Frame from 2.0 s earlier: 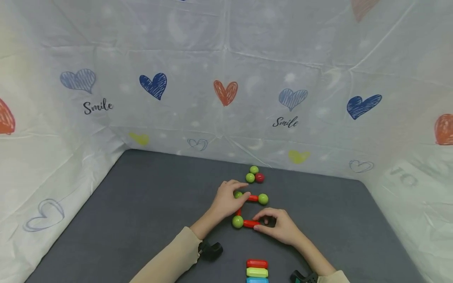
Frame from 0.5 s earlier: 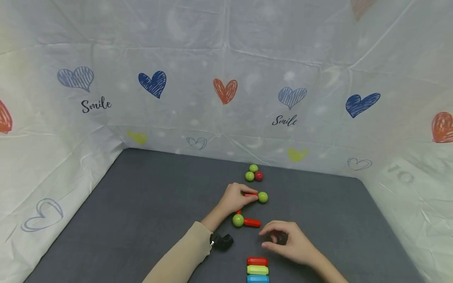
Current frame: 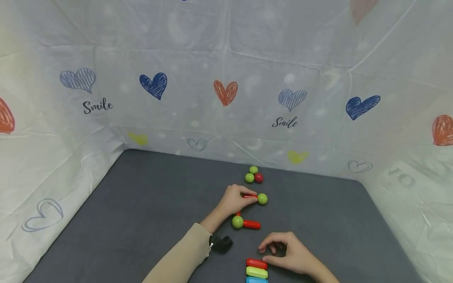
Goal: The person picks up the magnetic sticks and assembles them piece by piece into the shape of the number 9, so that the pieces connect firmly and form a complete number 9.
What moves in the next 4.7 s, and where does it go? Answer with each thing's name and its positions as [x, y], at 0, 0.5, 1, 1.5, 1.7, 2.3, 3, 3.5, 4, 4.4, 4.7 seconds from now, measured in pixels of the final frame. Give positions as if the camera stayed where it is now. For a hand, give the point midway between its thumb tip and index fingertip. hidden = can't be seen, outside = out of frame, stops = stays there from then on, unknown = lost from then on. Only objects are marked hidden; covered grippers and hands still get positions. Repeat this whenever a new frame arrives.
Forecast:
red magnetic stick: [257, 264] [257, 264] [257, 264] [256, 263] [256, 262] [271, 216] [272, 208] [267, 210] [263, 210] stops
right hand: [260, 254] [259, 256] [259, 259] [258, 263] [258, 260] [272, 218] [273, 211] [267, 215] [261, 216] stops

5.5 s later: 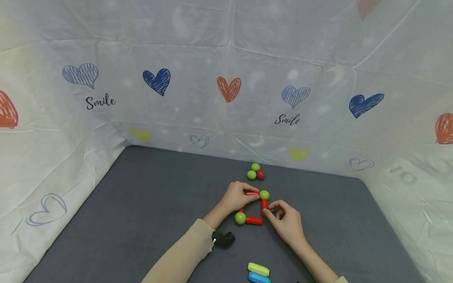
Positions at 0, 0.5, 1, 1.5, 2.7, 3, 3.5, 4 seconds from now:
green magnetic ball: [251, 175] [251, 175] [251, 175] [251, 175] [272, 212] [269, 223] stops
right hand: [264, 210] [260, 183] [252, 172] [250, 174] [271, 212] [269, 223] stops

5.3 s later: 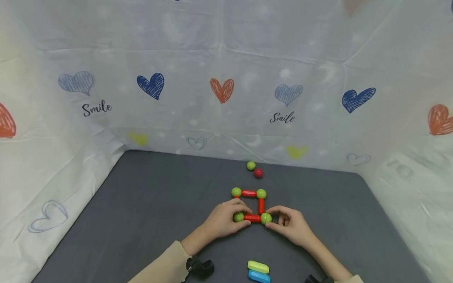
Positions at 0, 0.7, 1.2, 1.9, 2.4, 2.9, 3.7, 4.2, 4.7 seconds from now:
left hand: [250, 216] [238, 203] [238, 203] [238, 202] [237, 202] [237, 204] [237, 203] [237, 197] [239, 194]
right hand: [264, 220] [265, 218] [266, 193] [259, 192] [261, 198] [261, 210] stops

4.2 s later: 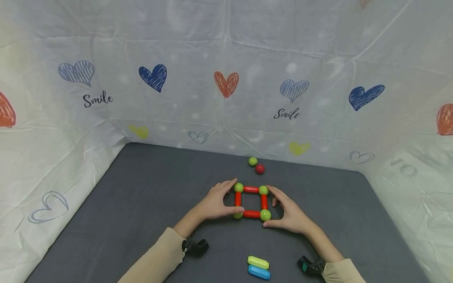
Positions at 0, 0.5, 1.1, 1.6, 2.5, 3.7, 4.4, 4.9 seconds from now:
yellow-green magnetic stick: [258, 263] [258, 263] [258, 263] [258, 263] [259, 263] [277, 224] [273, 226] [270, 227]
right hand: [263, 205] [262, 205] [263, 203] [270, 206] [260, 258] [275, 228] [272, 231] [268, 232]

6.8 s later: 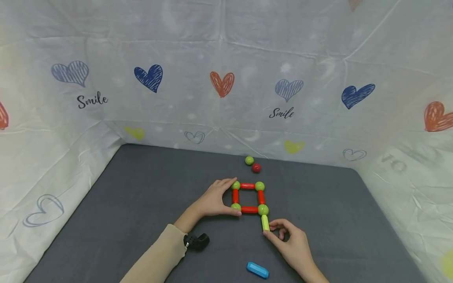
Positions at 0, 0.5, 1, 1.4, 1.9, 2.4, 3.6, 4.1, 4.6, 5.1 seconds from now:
green magnetic ball: [249, 160] [249, 160] [249, 160] [249, 160] [249, 161] [249, 161] [268, 221] [271, 244] [270, 242] [269, 241]
right hand: [264, 229] [269, 218] [269, 184] [257, 163] [250, 158] [247, 159] [265, 219] [268, 242] stops

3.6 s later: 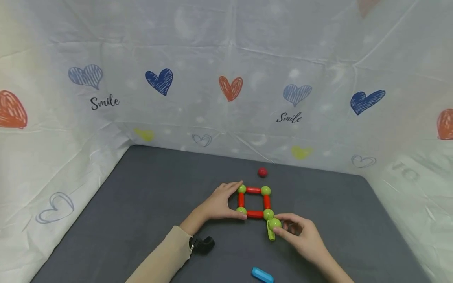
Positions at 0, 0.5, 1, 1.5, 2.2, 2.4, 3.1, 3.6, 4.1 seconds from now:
green magnetic ball: [275, 226] [277, 250] [276, 247] [275, 246] [276, 246] [277, 246] [275, 246] [275, 246] [271, 246]
left hand: [243, 199] [243, 199] [243, 199] [243, 186] [273, 222] [274, 226] [271, 229] [247, 189] [238, 199]
right hand: [272, 224] [274, 248] [273, 247] [274, 247] [274, 247] [274, 247] [274, 247] stops

